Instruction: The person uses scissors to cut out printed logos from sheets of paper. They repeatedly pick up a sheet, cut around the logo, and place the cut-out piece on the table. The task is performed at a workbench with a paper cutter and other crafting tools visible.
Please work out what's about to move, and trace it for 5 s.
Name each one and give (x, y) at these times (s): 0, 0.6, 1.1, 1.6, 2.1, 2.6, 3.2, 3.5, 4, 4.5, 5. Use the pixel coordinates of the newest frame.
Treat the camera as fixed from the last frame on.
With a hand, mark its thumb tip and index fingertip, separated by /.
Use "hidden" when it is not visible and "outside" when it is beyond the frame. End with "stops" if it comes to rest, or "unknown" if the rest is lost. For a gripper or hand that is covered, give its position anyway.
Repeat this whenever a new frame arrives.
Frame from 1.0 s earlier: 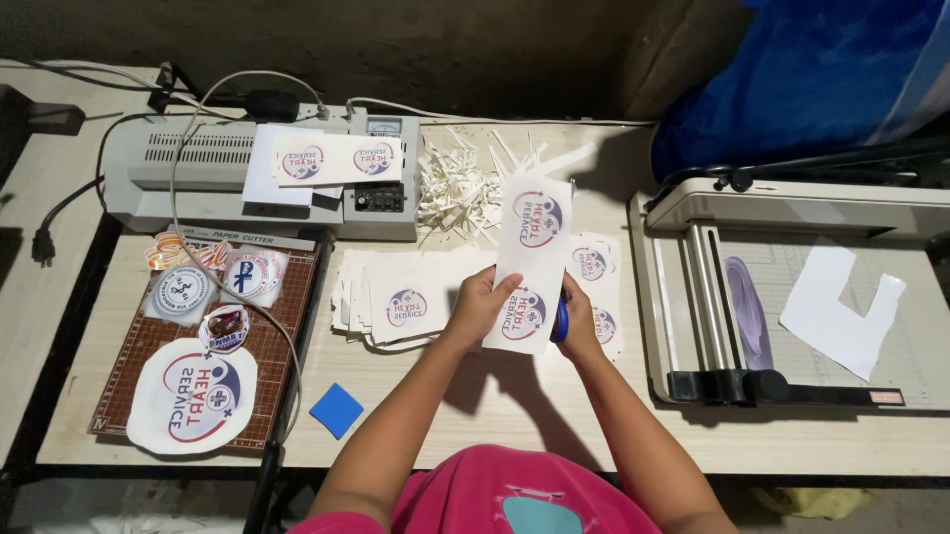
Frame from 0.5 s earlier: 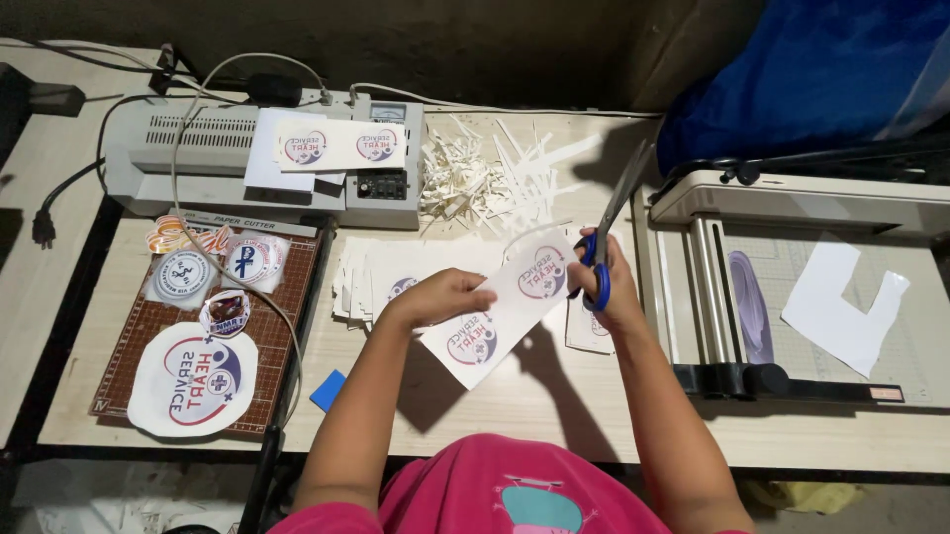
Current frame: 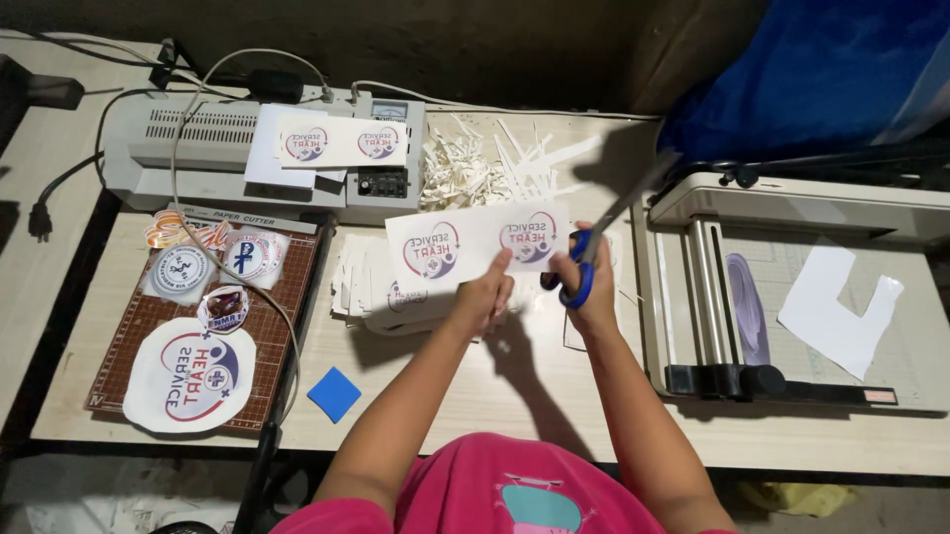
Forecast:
blue-handled scissors: (598, 234) (555, 304) (552, 293) (544, 281) (590, 294) (643, 326) (644, 307) (628, 279) (598, 279) (440, 285) (439, 284)
paper sheet with two heart logos: (478, 245) (469, 235) (471, 241) (468, 236) (499, 267) (597, 324) (604, 299) (601, 271) (584, 290) stops
left hand: (507, 252)/(507, 282) (497, 241)/(496, 272) (500, 246)/(485, 296) (494, 246)/(479, 295) (507, 290)/(504, 297) (564, 289)/(560, 291) (552, 244)/(554, 233) (551, 257)/(549, 249) (464, 299)/(458, 284) (395, 313)/(365, 305) (386, 314)/(374, 306)
right hand: (560, 257)/(580, 225) (537, 349)/(533, 297) (537, 333)/(531, 298) (532, 307)/(528, 286) (568, 307)/(574, 295) (612, 343)/(628, 328) (618, 322)/(632, 310) (617, 291)/(636, 275) (605, 301)/(615, 270) (459, 307)/(448, 272) (460, 308)/(448, 270)

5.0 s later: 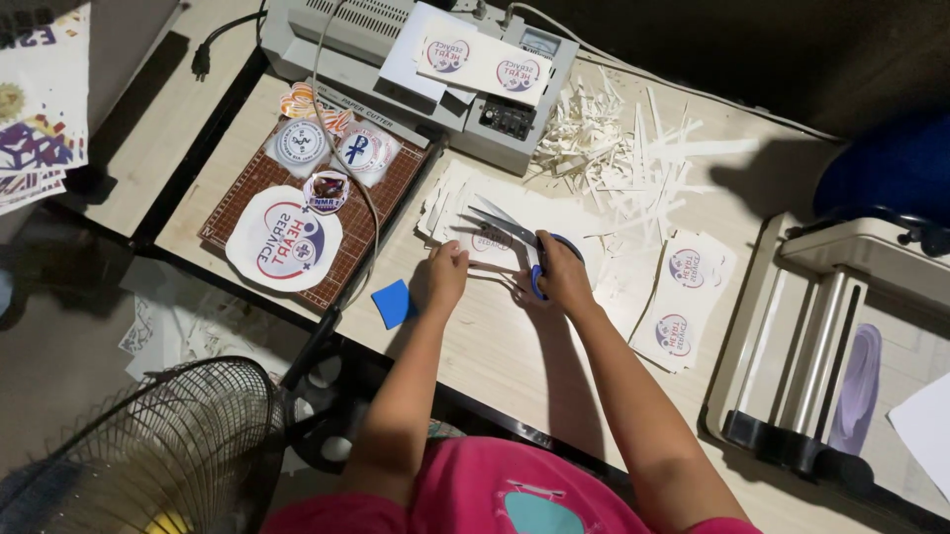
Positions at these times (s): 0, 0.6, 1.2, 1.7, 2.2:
blue-handled scissors: (527, 240) (555, 226) (637, 223) (711, 243) (739, 286)
paper sheet with two heart logos: (515, 242) (523, 234) (567, 230) (581, 278) (641, 252)
left hand: (464, 253)/(456, 241) (480, 238)/(477, 226) (545, 245)/(546, 233) (566, 266)/(568, 254) (595, 288)/(612, 276)
right hand: (539, 272)/(540, 230) (543, 253)/(557, 218) (599, 242)/(624, 217) (672, 255)/(712, 228) (696, 274)/(729, 269)

